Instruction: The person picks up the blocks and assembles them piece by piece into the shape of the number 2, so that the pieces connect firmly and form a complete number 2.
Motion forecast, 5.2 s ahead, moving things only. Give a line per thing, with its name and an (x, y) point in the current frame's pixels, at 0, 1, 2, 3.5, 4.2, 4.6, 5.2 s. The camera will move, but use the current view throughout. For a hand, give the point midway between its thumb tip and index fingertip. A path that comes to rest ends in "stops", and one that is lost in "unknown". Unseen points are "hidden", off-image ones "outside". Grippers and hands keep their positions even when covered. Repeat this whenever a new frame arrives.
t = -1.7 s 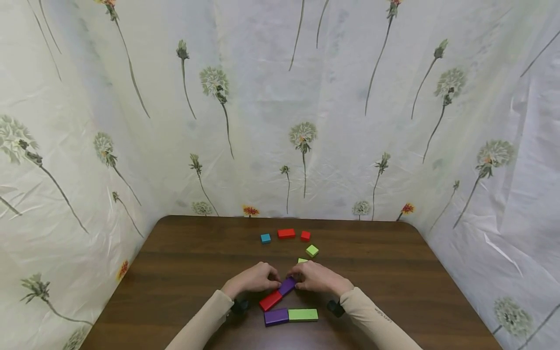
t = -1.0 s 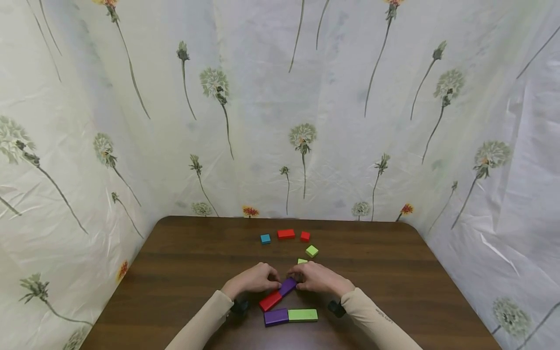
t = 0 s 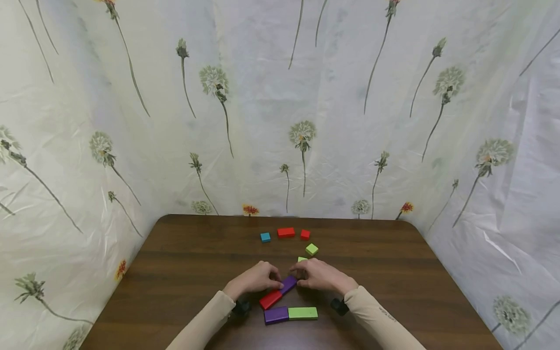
right hand: (304, 273) (309, 266) (318, 257) (313, 260) stops

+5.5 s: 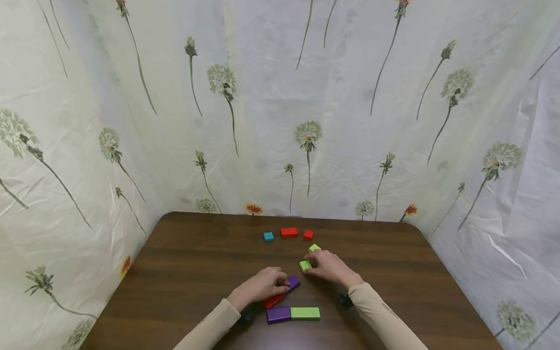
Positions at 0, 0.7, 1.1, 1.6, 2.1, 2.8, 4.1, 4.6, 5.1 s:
right hand: (314, 262) (317, 259) (316, 262) (317, 264) (313, 266) (311, 268) (314, 264) (324, 250) (325, 248)

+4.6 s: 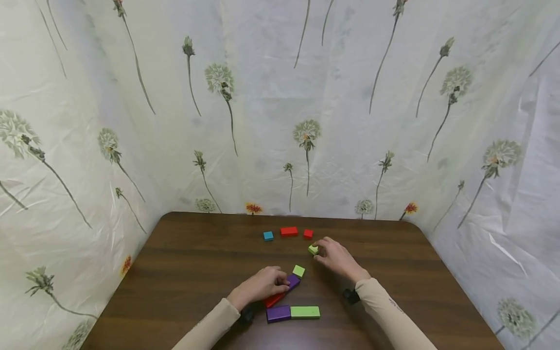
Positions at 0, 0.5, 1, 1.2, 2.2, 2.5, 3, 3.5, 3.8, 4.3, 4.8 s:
small lime green cube: (313, 250) (314, 249) (314, 249) (314, 249) (313, 250) (312, 251) (310, 253) (305, 255) (304, 256) (300, 258) (299, 260)
right hand: (323, 249) (325, 247) (325, 247) (325, 247) (324, 249) (323, 250) (321, 251) (317, 252) (315, 253) (312, 255) (311, 256)

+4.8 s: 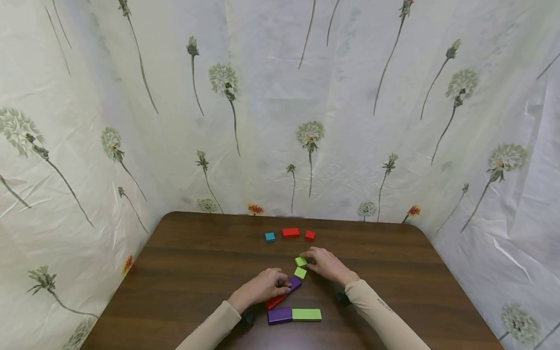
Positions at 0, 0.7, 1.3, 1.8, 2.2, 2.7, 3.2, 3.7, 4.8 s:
right hand: (313, 258) (314, 259) (315, 259) (314, 259) (314, 258) (313, 257) (316, 254) (318, 251) (328, 242)

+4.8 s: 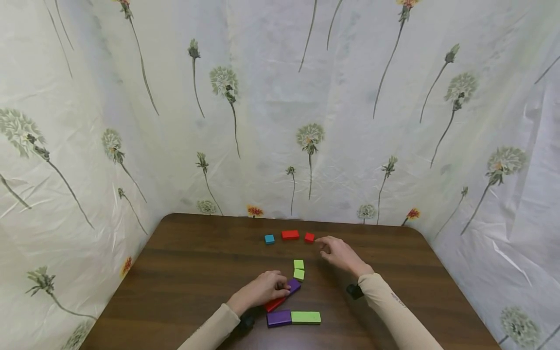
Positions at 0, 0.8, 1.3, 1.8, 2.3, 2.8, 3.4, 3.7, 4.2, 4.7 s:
right hand: (328, 244) (330, 241) (330, 239) (327, 237) (323, 236) (322, 236) (320, 236) (321, 238) (319, 240) (315, 243)

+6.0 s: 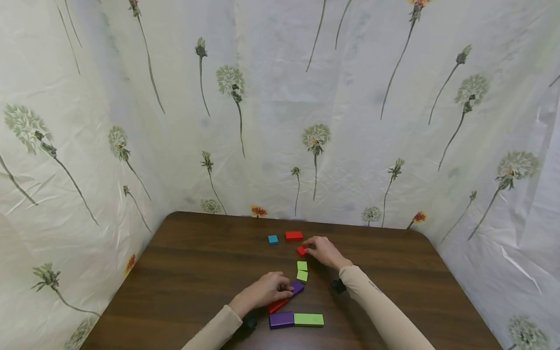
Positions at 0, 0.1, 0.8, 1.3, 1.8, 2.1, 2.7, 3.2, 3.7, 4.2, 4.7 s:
right hand: (314, 246) (313, 246) (308, 248) (307, 250) (307, 249) (306, 250) (306, 249) (303, 252) (305, 249) (308, 247) (309, 247)

